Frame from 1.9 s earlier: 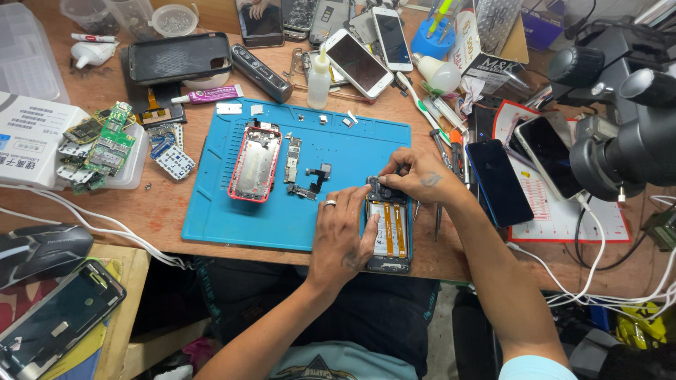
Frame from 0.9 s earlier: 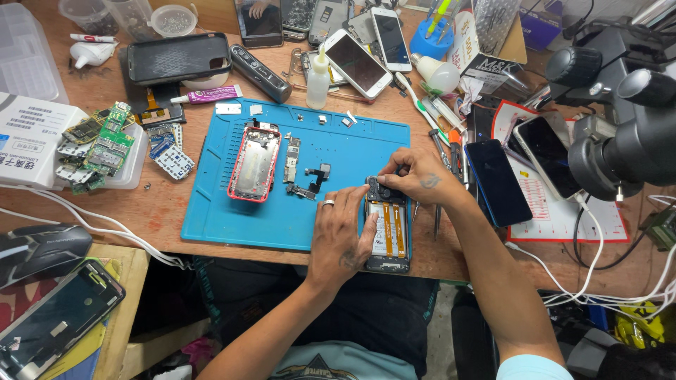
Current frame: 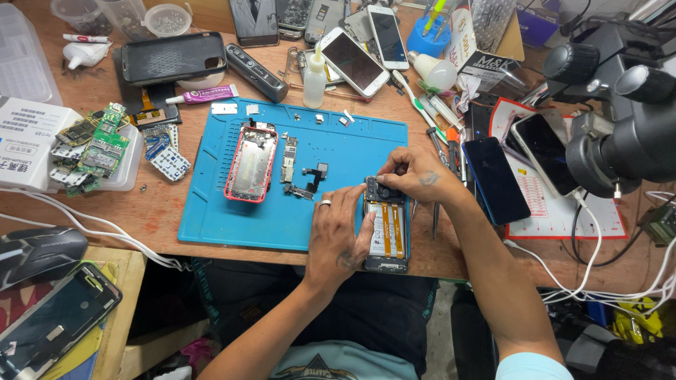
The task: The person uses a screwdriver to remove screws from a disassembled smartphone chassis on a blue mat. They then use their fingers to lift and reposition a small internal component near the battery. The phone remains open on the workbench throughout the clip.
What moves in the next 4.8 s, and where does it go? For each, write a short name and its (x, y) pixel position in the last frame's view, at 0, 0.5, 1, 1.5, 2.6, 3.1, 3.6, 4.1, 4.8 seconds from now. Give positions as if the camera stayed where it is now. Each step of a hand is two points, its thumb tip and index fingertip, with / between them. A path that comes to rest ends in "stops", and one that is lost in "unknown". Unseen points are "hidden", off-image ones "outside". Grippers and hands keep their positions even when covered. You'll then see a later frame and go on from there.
opened black smartphone with exposed battery and orange flex cables: (386, 225) (386, 225) (386, 228) (387, 224) (393, 224) (395, 224) (399, 205) (399, 80) outside
left hand: (372, 214)/(362, 185) (381, 217)/(376, 186) (382, 216)/(377, 187) (375, 257)/(359, 221) (391, 231)/(373, 202) (389, 231)/(386, 207) (381, 218)/(380, 196) (371, 220)/(374, 204) (367, 226)/(372, 210)
right hand: (380, 179)/(383, 178) (384, 174)/(383, 172) (400, 168)/(401, 159) (403, 261)/(414, 235) (395, 274)/(409, 241) (410, 269)/(421, 238) (427, 241)/(433, 206) (422, 107)/(425, 86) (336, 12)/(336, 8)

